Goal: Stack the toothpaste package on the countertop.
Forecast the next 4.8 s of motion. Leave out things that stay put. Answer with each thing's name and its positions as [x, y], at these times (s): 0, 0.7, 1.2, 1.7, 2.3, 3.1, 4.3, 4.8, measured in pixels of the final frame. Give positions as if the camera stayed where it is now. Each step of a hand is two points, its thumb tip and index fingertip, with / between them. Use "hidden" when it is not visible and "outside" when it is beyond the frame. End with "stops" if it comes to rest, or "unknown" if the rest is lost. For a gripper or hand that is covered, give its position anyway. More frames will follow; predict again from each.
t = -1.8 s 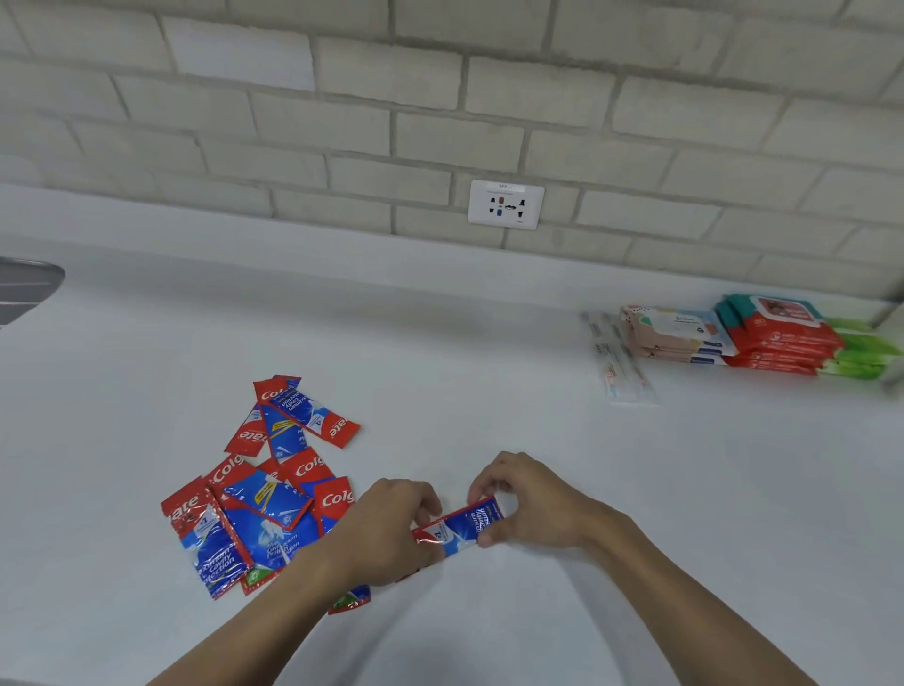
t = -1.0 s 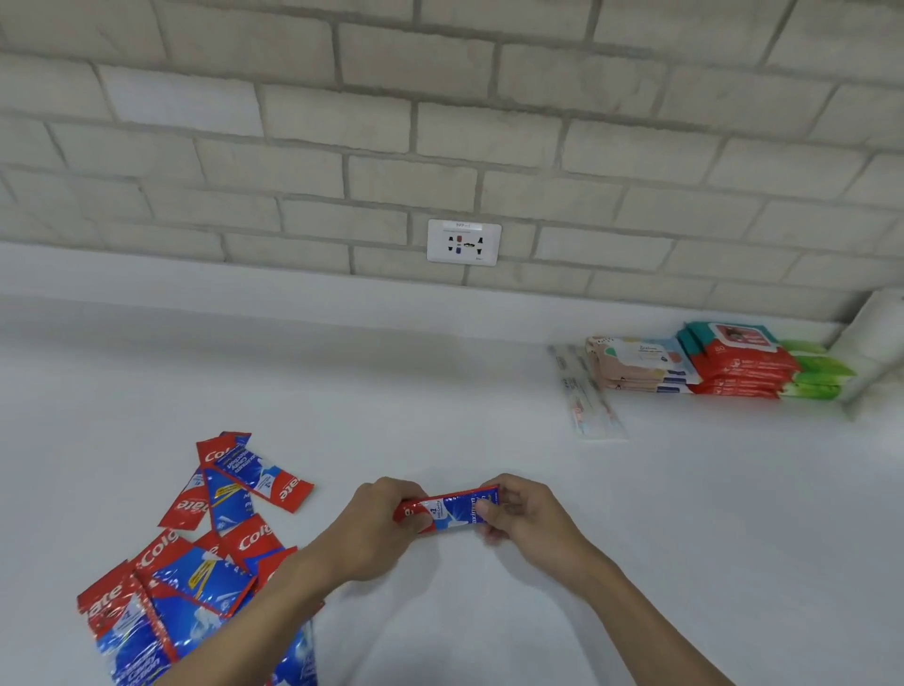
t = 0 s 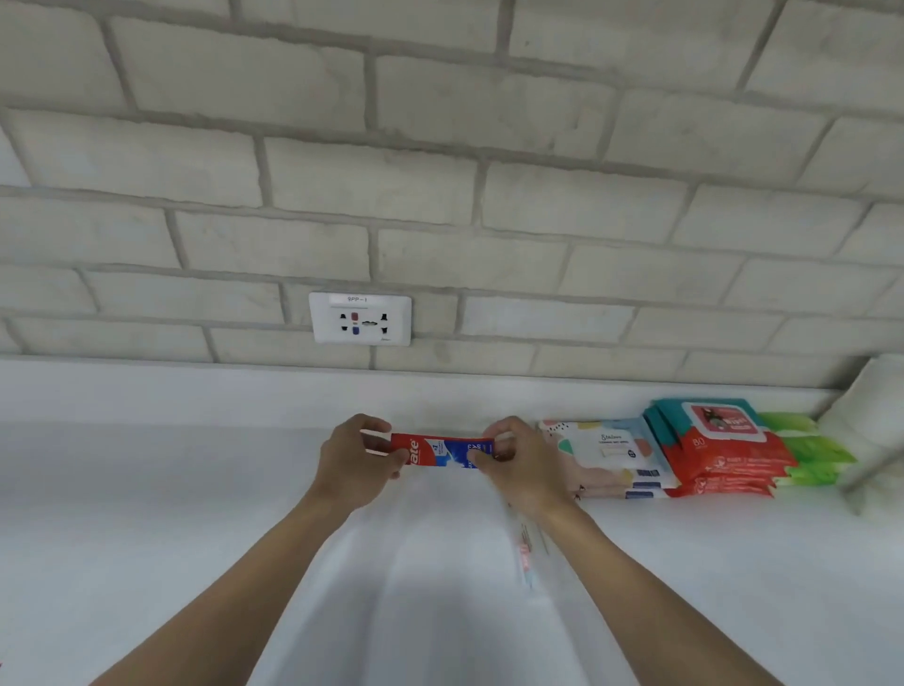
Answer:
red and blue Colgate toothpaste sachet: outside outside outside outside outside outside [250, 642] [373, 565]
left hand: [403, 450]/[388, 431] [408, 442]/[416, 433] [408, 436]/[408, 422] [372, 465]/[378, 447] [118, 628]/[158, 590] outside [252, 590]/[244, 565] [336, 543]/[326, 527]
right hand: [472, 452]/[483, 438] [463, 437]/[465, 424] [467, 434]/[462, 427] [418, 466]/[417, 454] [198, 643]/[180, 641] outside [261, 678]/[264, 658] [426, 562]/[419, 575]

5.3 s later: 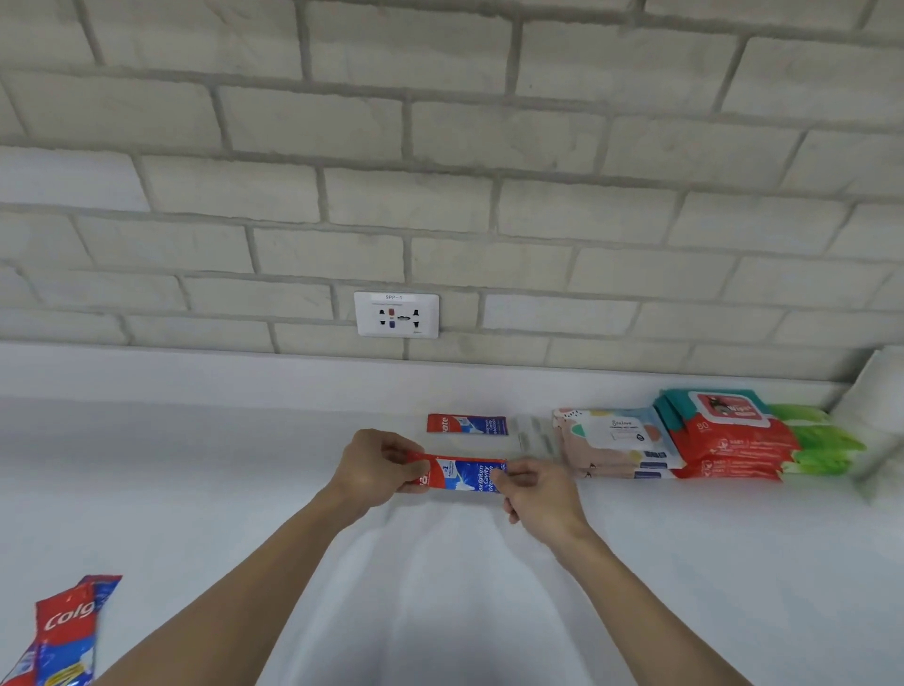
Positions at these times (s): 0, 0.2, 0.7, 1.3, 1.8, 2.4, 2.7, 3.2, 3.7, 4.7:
red and blue Colgate toothpaste sachet: [459, 474] [464, 468] [463, 447] [467, 445] stops
red and blue Colgate sachet with yellow mark: [65, 652] [65, 652] [65, 652] [65, 652] [65, 652] [65, 652] [65, 652] [86, 666] [92, 643] [238, 541]
left hand: [428, 463]/[419, 456] [430, 463]/[426, 453] [440, 441]/[422, 428] [441, 435]/[432, 433] [430, 431]/[423, 431] [332, 475]/[338, 469] [219, 535]/[228, 530] [73, 610]/[88, 584] [83, 595]/[83, 567] [180, 521]/[181, 522]
right hand: [493, 472]/[497, 474] [492, 463]/[504, 451] [490, 443]/[491, 430] [490, 440]/[491, 435] [483, 441]/[491, 432] [378, 490]/[368, 482] [280, 561]/[268, 554] outside/[103, 653] outside/[108, 640] [271, 555]/[266, 554]

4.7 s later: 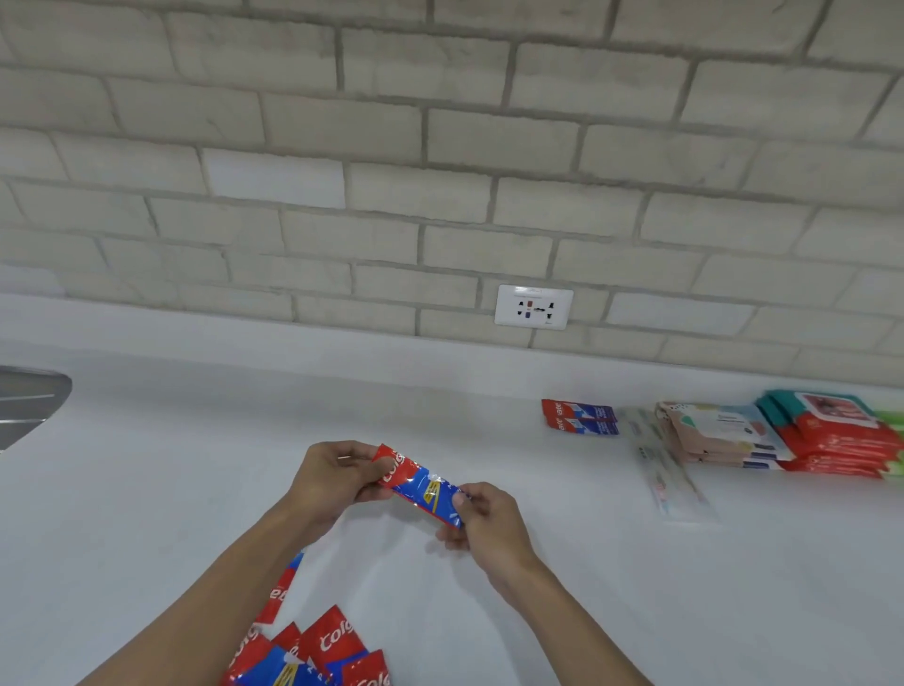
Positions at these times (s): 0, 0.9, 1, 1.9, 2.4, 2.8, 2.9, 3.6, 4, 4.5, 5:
red and blue Colgate sachet with yellow mark: [422, 487] [579, 452] [587, 453] [585, 440] [584, 440] [585, 439] [585, 439] [585, 438] [590, 435] stops
left hand: [388, 462]/[384, 465] [554, 439]/[535, 430] [559, 442]/[546, 432] [557, 438]/[545, 428] [559, 434]/[551, 418] [554, 436]/[549, 423] [555, 434]/[551, 422] [555, 431]/[547, 419] [549, 425]/[541, 414] [515, 466]/[520, 443] [392, 544]/[402, 514]
right hand: [458, 498]/[451, 498] [621, 456]/[625, 446] [627, 457]/[630, 446] [620, 447]/[615, 437] [608, 448]/[602, 436] [603, 450]/[592, 438] [604, 450]/[594, 437] [602, 448]/[596, 431] [596, 442]/[596, 429] [546, 472]/[537, 462] [448, 545]/[435, 536]

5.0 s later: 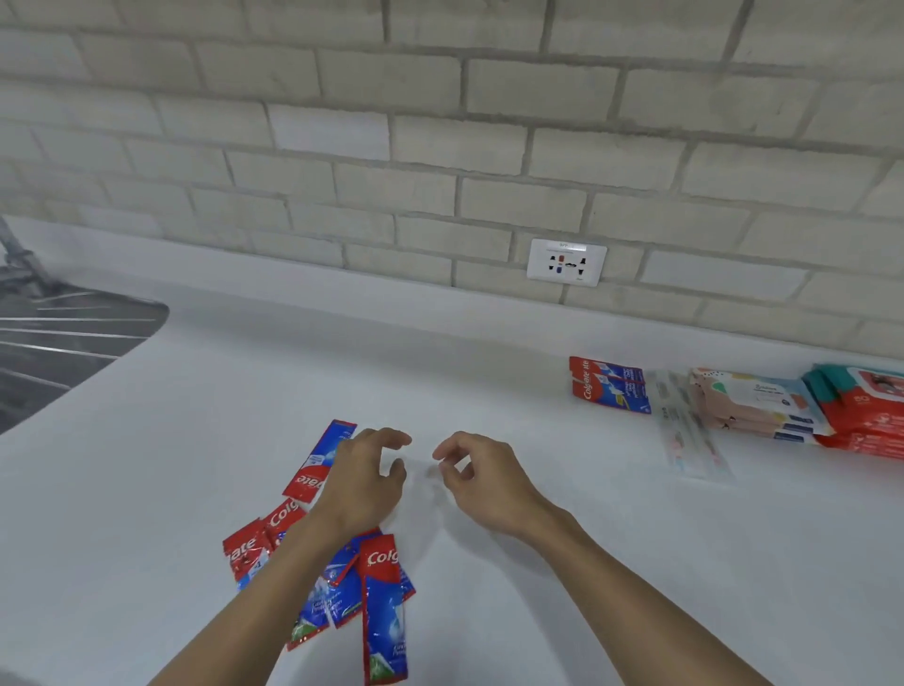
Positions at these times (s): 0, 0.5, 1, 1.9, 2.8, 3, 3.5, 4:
red and blue Colgate toothpaste sachet: [319, 461] [319, 461] [320, 460] [349, 421] [486, 436] [526, 430] [598, 417] [601, 416]
left hand: [398, 456]/[409, 433] [311, 465]/[315, 442] [294, 466]/[290, 449] [340, 419]/[344, 424] [458, 404]/[459, 401] [489, 414]/[488, 411] [557, 407]/[549, 403] [570, 412]/[558, 404]
right hand: [443, 461]/[434, 453] [333, 487]/[330, 476] [312, 496]/[309, 483] [349, 451]/[354, 443] [508, 456]/[503, 458] [556, 444]/[552, 449] [634, 421]/[643, 411] [632, 419]/[625, 406]

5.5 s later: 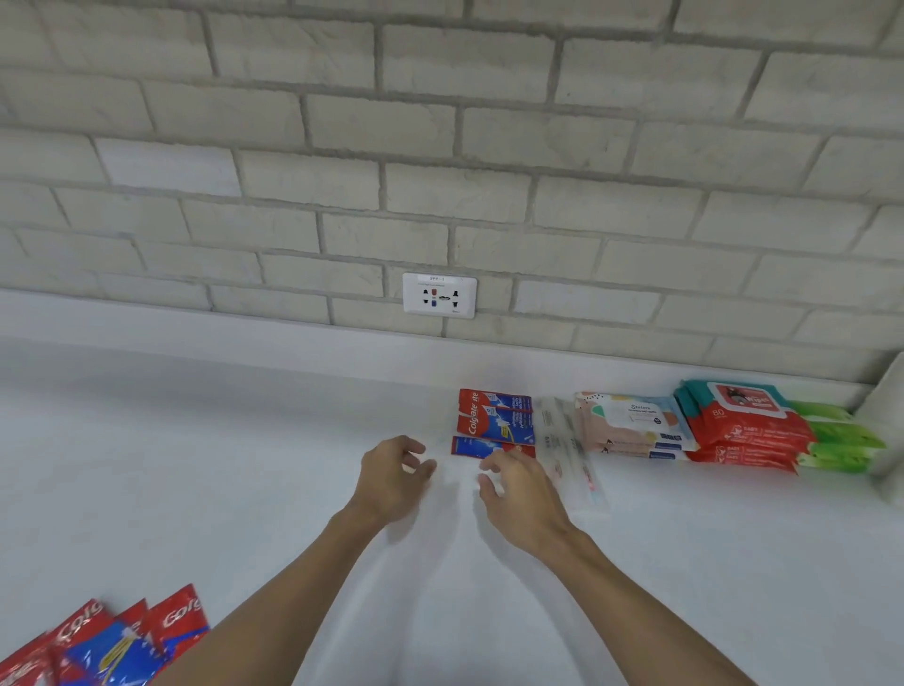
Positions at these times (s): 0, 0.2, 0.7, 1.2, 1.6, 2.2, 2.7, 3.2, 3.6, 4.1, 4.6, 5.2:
red and blue Colgate sachet with green corner: outside outside outside outside outside [287, 637] [415, 554] [473, 504] [487, 488] [489, 473] stops
left hand: [432, 456]/[420, 447] [395, 465]/[387, 458] [241, 539]/[242, 532] [205, 639]/[215, 602] [212, 676]/[216, 619] [265, 588]/[264, 580] [366, 542]/[364, 537] [440, 494]/[422, 480] [456, 486]/[444, 471] [462, 468]/[452, 459] [461, 464]/[445, 454] [339, 498]/[344, 489]
right hand: [482, 470]/[480, 457] [453, 484]/[450, 473] [294, 577]/[291, 569] outside/[228, 646] outside/[228, 685] [285, 670]/[293, 671] [438, 556]/[452, 552] [511, 515]/[514, 505] [517, 491]/[517, 470] [518, 488]/[523, 464] [519, 481]/[519, 458] [381, 517]/[370, 505]

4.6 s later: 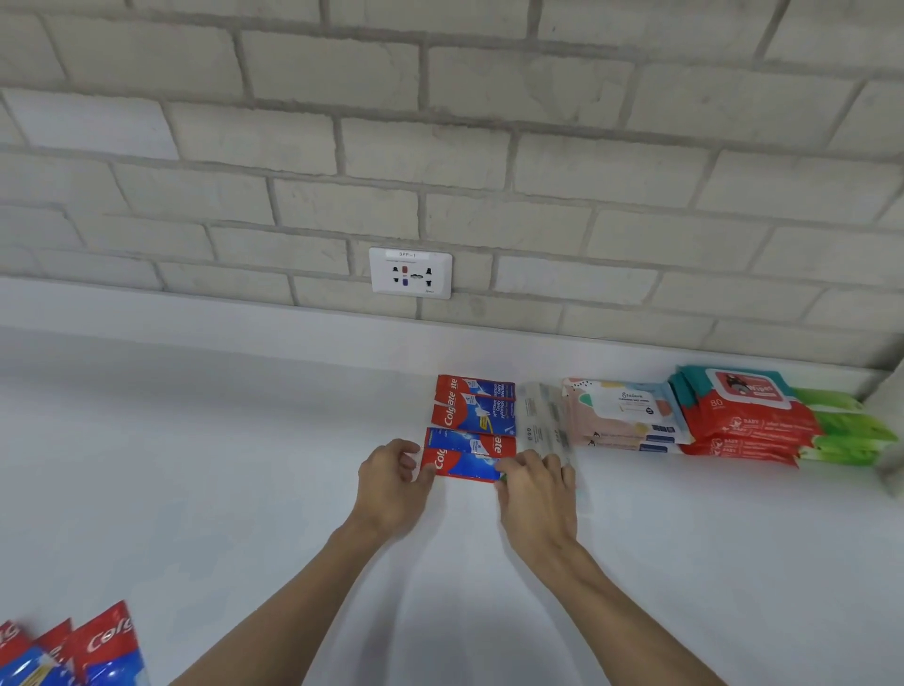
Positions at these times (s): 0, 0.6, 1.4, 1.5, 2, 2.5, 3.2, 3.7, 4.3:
red and blue Colgate sachet with green corner: [112, 663] [112, 663] [124, 678] [128, 675] [171, 654] [187, 640] [374, 491] [459, 399] [473, 378]
left hand: [433, 461]/[416, 449] [288, 506]/[295, 496] [125, 641]/[125, 582] [133, 636]/[127, 581] [170, 610]/[158, 597] [183, 586]/[185, 571] [331, 462]/[335, 468] [413, 391]/[420, 391] [439, 372]/[435, 366]
right hand: [495, 479]/[497, 453] [335, 528]/[324, 513] outside/[148, 635] outside/[154, 632] [170, 681]/[192, 620] [182, 671]/[211, 624] [397, 498]/[404, 498] [493, 407]/[505, 398] [498, 380]/[514, 376]

